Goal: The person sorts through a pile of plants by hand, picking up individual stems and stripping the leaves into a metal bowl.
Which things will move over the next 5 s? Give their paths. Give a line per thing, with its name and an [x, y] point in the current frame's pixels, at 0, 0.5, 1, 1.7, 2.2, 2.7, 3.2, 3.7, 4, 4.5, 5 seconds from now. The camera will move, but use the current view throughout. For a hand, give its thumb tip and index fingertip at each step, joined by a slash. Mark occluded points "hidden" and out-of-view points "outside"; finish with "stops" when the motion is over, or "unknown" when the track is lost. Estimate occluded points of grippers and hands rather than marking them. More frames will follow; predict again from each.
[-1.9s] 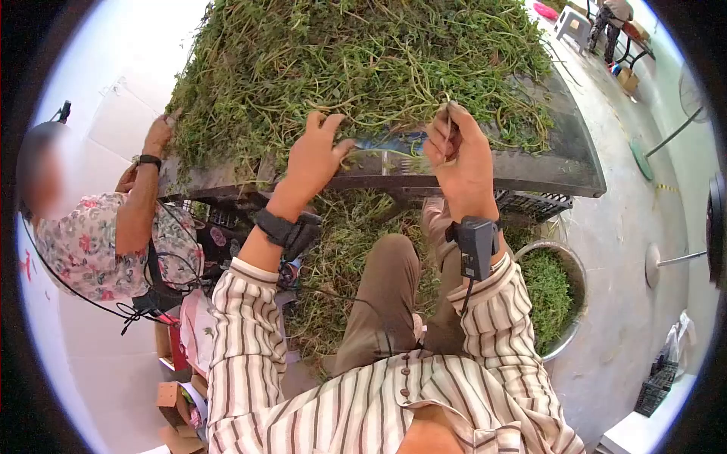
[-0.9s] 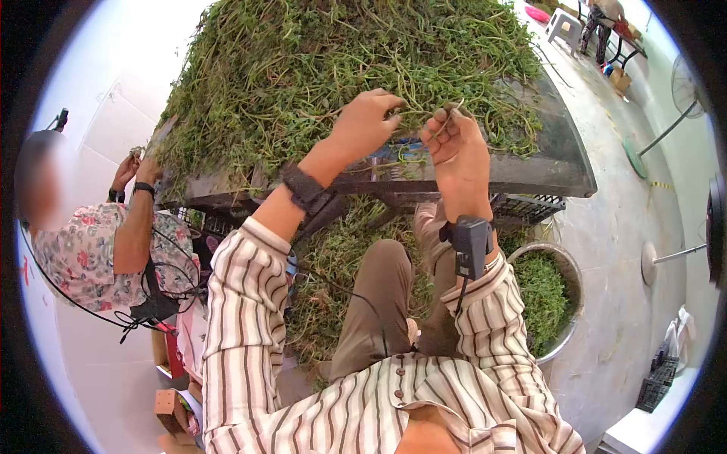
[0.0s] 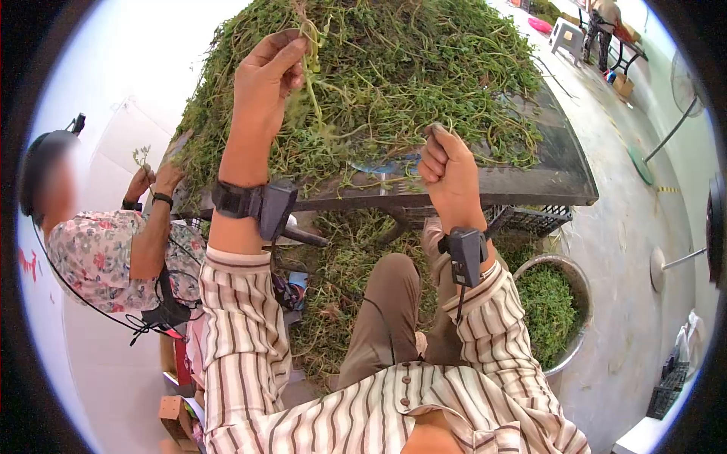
branched plant stem with root: [309, 79] [360, 137] [377, 152] [385, 150] [380, 150] [406, 138] [398, 142] [397, 151] [381, 160] [369, 158] [384, 160]
left hand: [298, 42]/[302, 36] [354, 123]/[355, 118] [369, 140]/[372, 130] [374, 151]/[373, 135] [358, 141]/[361, 142] [310, 145]/[319, 150] [388, 160]/[386, 136] [354, 180]/[348, 177] [325, 201]/[322, 200] [302, 183]/[301, 187] [330, 198]/[336, 183]
right hand: [440, 129]/[439, 134] [389, 143]/[382, 126] [378, 156]/[370, 148] [377, 156]/[374, 152] [381, 154]/[374, 153] [430, 120]/[420, 124] [427, 120]/[415, 130] [441, 121]/[428, 132] [424, 121]/[415, 135] [408, 128]/[400, 141] [424, 127]/[413, 138]

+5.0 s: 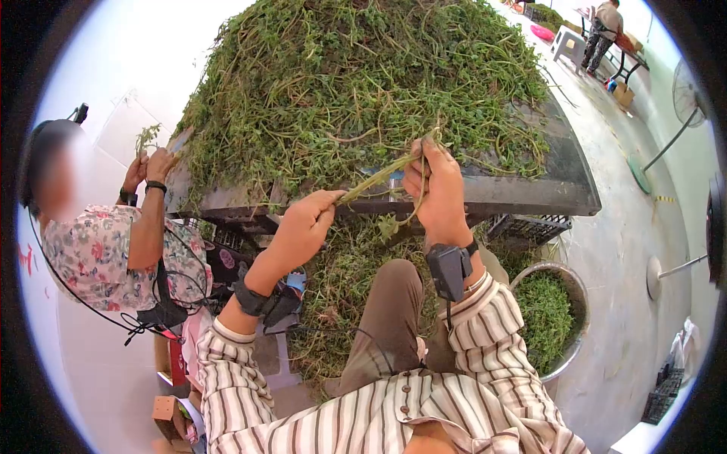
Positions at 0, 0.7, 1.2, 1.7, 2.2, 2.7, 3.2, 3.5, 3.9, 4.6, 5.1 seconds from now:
branched plant stem with root: [389, 171] [389, 167] [404, 151] [403, 155] [396, 156] [426, 150] [432, 148] [436, 147] [396, 159] [357, 170] [370, 166]
left hand: [333, 208]/[339, 193] [321, 204]/[333, 196] [373, 214]/[375, 194] [400, 210]/[397, 191] [370, 227]/[371, 223] [276, 189]/[276, 188] [558, 222]/[581, 204] [433, 152]/[426, 130] [384, 149]/[380, 144] [324, 150]/[319, 145] [359, 177]/[358, 168]
right hand: [430, 140]/[419, 151] [430, 138]/[421, 149] [452, 135]/[440, 144] [442, 139]/[428, 144] [439, 139]/[429, 149] [469, 143]/[458, 147] [440, 157]/[434, 150] [433, 153]/[425, 153] [410, 170]/[402, 176] [381, 181]/[369, 192] [383, 180]/[372, 183]

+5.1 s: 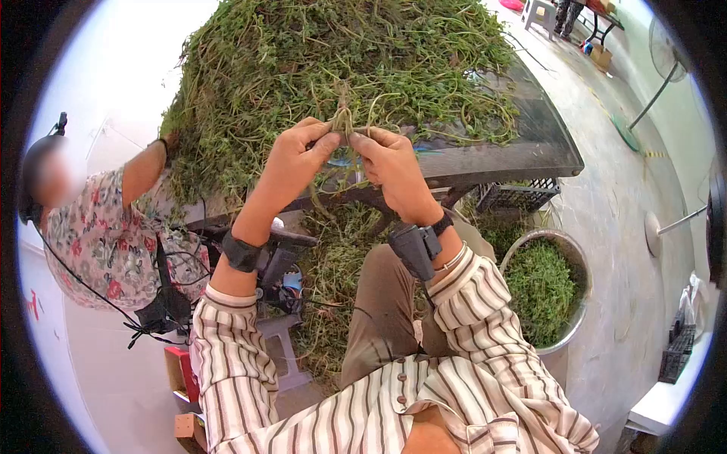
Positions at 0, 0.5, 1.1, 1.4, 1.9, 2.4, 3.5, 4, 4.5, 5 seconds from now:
branched plant stem with root: [343, 127] [345, 122] [342, 120] [341, 120] [335, 117] [311, 128] [315, 176] [317, 176] [304, 165] [303, 189]
left hand: [334, 138]/[334, 133] [340, 124]/[340, 125] [332, 120]/[343, 123] [336, 124]/[346, 126] [332, 115]/[344, 116] [309, 102]/[323, 105] [310, 177]/[302, 182] [305, 186]/[299, 185] [300, 166]/[301, 173] [297, 194]/[289, 192]
right hand: [357, 137]/[347, 143] [354, 137]/[352, 138] [355, 134]/[347, 139] [352, 136]/[344, 141] [351, 134]/[341, 134] [330, 159]/[329, 150] [320, 182]/[328, 179] [323, 173]/[331, 181] [321, 160]/[331, 170] [312, 190]/[325, 190]

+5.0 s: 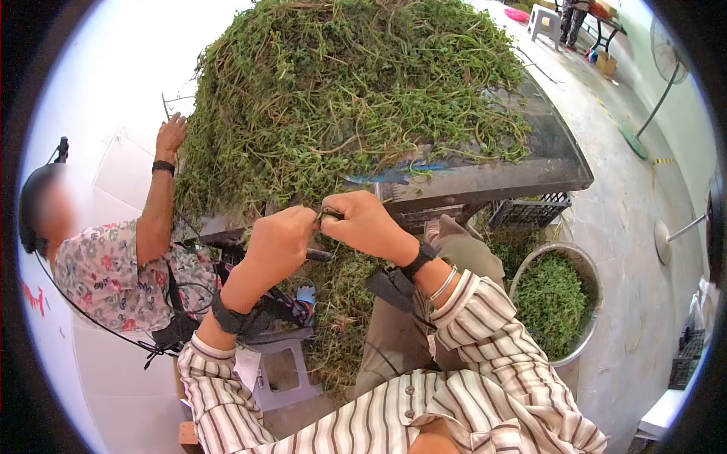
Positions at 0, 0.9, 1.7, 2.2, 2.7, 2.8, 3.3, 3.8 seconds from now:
branched plant stem with root: [317, 220] [299, 194] [295, 179] [336, 157] [530, 148] [567, 194] [557, 231] hidden
small knife: hidden [322, 196] [343, 175] hidden hidden hidden hidden [532, 199]
left hand: [311, 226]/[303, 223] [294, 160]/[311, 143] [278, 131]/[292, 118] [337, 158]/[349, 144] [376, 172]/[363, 139] [384, 184]/[371, 148] [387, 169]/[378, 139] [360, 160]/[361, 138]
right hand: [326, 222]/[340, 220] [314, 202]/[311, 201] [344, 179]/[337, 182] [326, 202]/[325, 172] [531, 148]/[524, 147] [580, 189]/[573, 188] [572, 228]/[567, 233] [542, 190]/[524, 191]

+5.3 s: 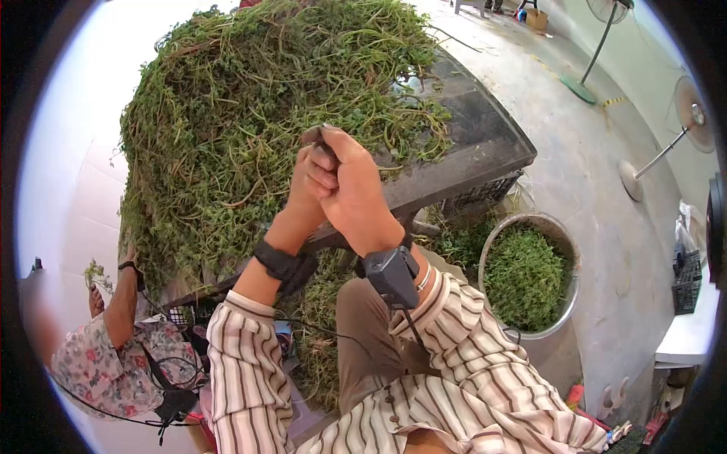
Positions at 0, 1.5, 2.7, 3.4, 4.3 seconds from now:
thin curved pale stem: hidden [267, 175] [234, 181] [252, 190] hidden
left hand: [343, 176]/[337, 163] [247, 197]/[244, 188] [204, 178]/[209, 171] [257, 229]/[263, 222] [203, 193]/[207, 168]
right hand: [329, 127]/[315, 137] [281, 158]/[278, 148] [259, 185]/[251, 191] [272, 172]/[262, 175] [240, 240]/[236, 246]

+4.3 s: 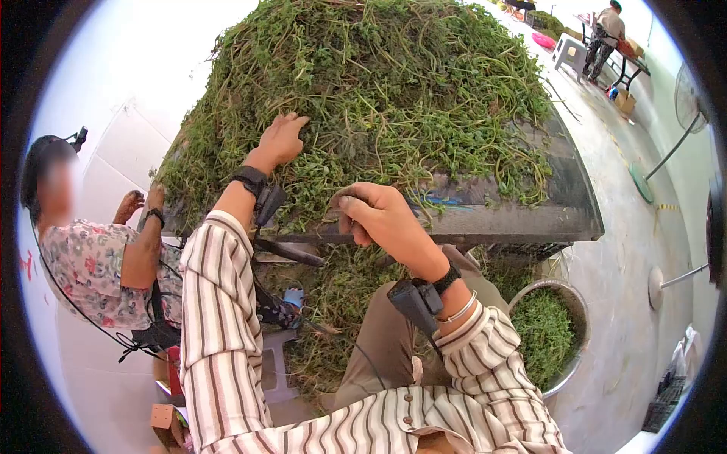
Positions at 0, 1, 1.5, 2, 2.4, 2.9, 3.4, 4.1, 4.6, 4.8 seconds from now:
clump of leafy greens: [298, 113] [312, 122] [303, 79] [283, 53] [296, 77] hidden hidden hidden hidden hidden
bunch of long leafy stems: hidden hidden hidden hidden hidden [311, 154] [314, 120] [322, 140] [299, 62] [322, 38]
left hand: [291, 139]/[303, 117] [316, 152]/[318, 121] [282, 95]/[273, 86] [295, 72]/[295, 68] [287, 96]/[290, 91] [278, 159]/[287, 135] [271, 124]/[269, 124] [281, 133]/[272, 136] [260, 47]/[248, 58] [289, 20]/[274, 32]
right hand: [346, 202]/[335, 207] [348, 203]/[343, 212] [354, 203]/[348, 212] [368, 193]/[360, 202] [378, 183]/[364, 188] [361, 191]/[349, 197] [367, 185]/[352, 198] [373, 181]/[363, 197] unknown

